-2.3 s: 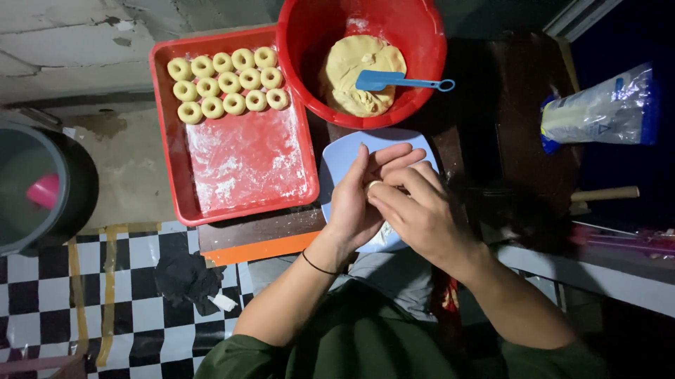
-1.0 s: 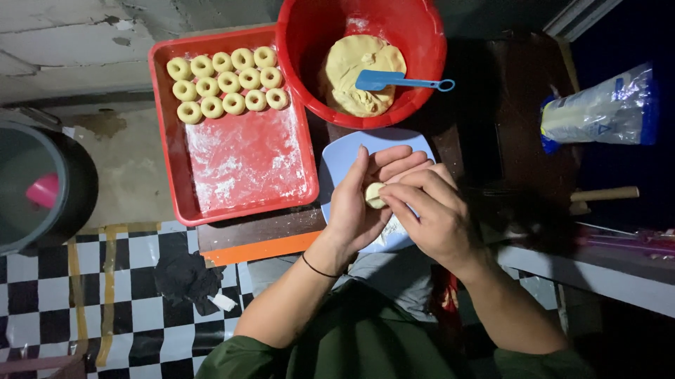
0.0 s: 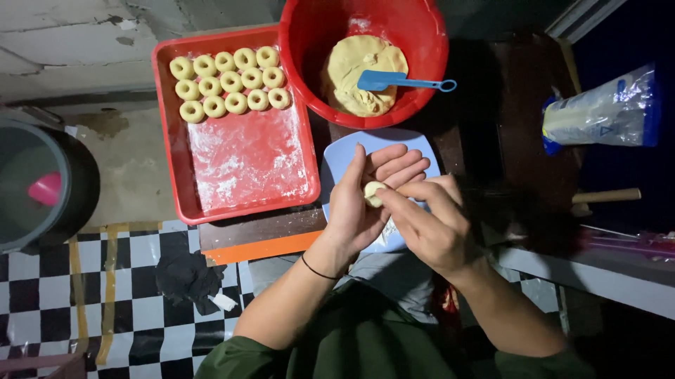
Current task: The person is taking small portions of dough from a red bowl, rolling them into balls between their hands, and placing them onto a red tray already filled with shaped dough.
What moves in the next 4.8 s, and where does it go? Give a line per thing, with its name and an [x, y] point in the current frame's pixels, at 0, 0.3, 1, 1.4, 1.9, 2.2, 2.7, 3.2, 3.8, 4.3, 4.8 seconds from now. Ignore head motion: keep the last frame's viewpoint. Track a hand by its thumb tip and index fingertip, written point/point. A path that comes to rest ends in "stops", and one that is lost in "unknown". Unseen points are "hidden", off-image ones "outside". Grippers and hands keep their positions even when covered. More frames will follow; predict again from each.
left hand: [356, 145]/[402, 145] [356, 145]/[402, 144] [344, 145]/[386, 138] [349, 146]/[397, 140] [352, 148]/[392, 139] [348, 147]/[403, 141] [335, 149]/[389, 143] [341, 150]/[393, 146] [339, 149]/[387, 146] [339, 150]/[392, 146] [341, 144]/[396, 123]
right hand: [389, 189]/[375, 187] [379, 191]/[369, 193] [366, 199]/[370, 172] [378, 186]/[373, 172] [369, 200]/[364, 175] [368, 202]/[367, 168] [374, 196]/[377, 189] [372, 190]/[368, 189] [382, 201]/[374, 196] [380, 198]/[366, 191] [369, 208]/[374, 184]

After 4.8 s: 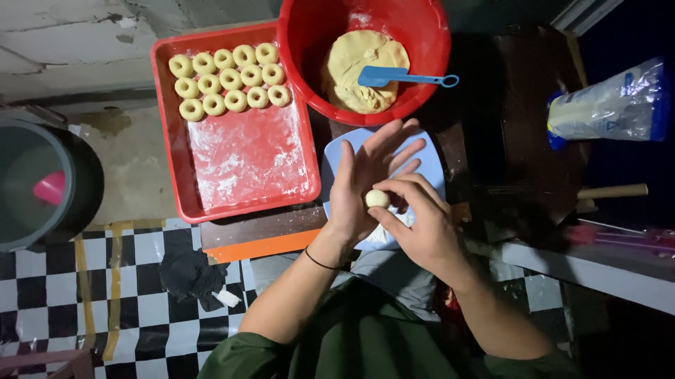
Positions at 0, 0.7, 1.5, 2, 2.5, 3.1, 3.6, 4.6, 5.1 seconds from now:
small pale yellow dough piece: [377, 199] [388, 188] [383, 183] [361, 177] [360, 175] [368, 180] [387, 188] [380, 181] [378, 179]
left hand: [342, 142]/[399, 120] [355, 141]/[407, 132] [364, 146]/[400, 143] [333, 138]/[374, 131] [335, 137]/[375, 132] [349, 144]/[387, 139] [359, 145]/[400, 137] [367, 147]/[398, 143] [364, 151]/[382, 161]
right hand: [371, 206]/[376, 182] [380, 189]/[383, 185] [388, 185]/[391, 163] [374, 214]/[378, 214] [384, 201]/[385, 199] [392, 191]/[376, 171] [382, 191]/[387, 186] [377, 194]/[380, 181] [374, 220]/[374, 180]

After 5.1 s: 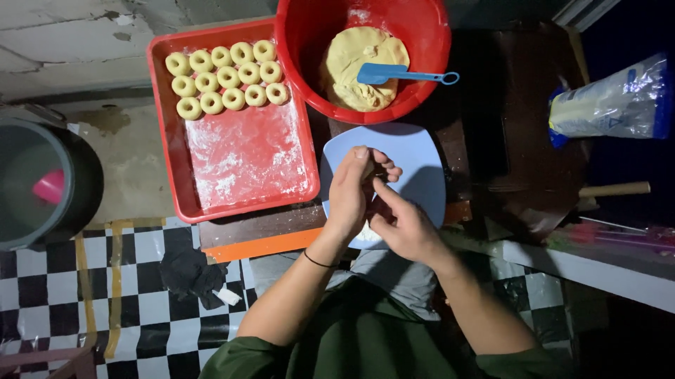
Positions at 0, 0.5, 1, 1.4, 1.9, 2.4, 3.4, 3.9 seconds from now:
small pale yellow dough piece: [377, 177] [376, 175] [374, 173] [378, 176] [383, 181] [388, 185] [388, 181] [374, 180]
left hand: [362, 149]/[381, 159] [372, 156]/[386, 162] [389, 162]/[399, 157] [383, 161]/[392, 162] [380, 164]/[388, 177] [390, 184]/[386, 180] [361, 157]/[383, 142] [361, 150]/[384, 167]
right hand: [373, 218]/[373, 177] [374, 219]/[368, 173] [380, 208]/[384, 207] [375, 215]/[372, 197] [381, 207]/[376, 187] [394, 190]/[396, 173] [397, 179]/[401, 164] [376, 205]/[371, 178]

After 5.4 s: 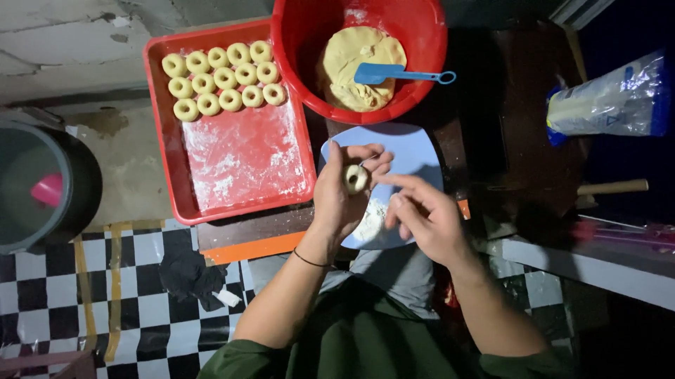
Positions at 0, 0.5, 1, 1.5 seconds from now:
small pale yellow dough piece: [355, 179] [385, 177] [386, 179] [385, 185]
left hand: [333, 139]/[370, 154] [379, 176]/[389, 166] [379, 186]/[383, 183] [370, 180]/[387, 189]
right hand: [394, 200]/[380, 178] [388, 183]/[394, 169] [392, 184]/[392, 167] [396, 181]/[386, 163]

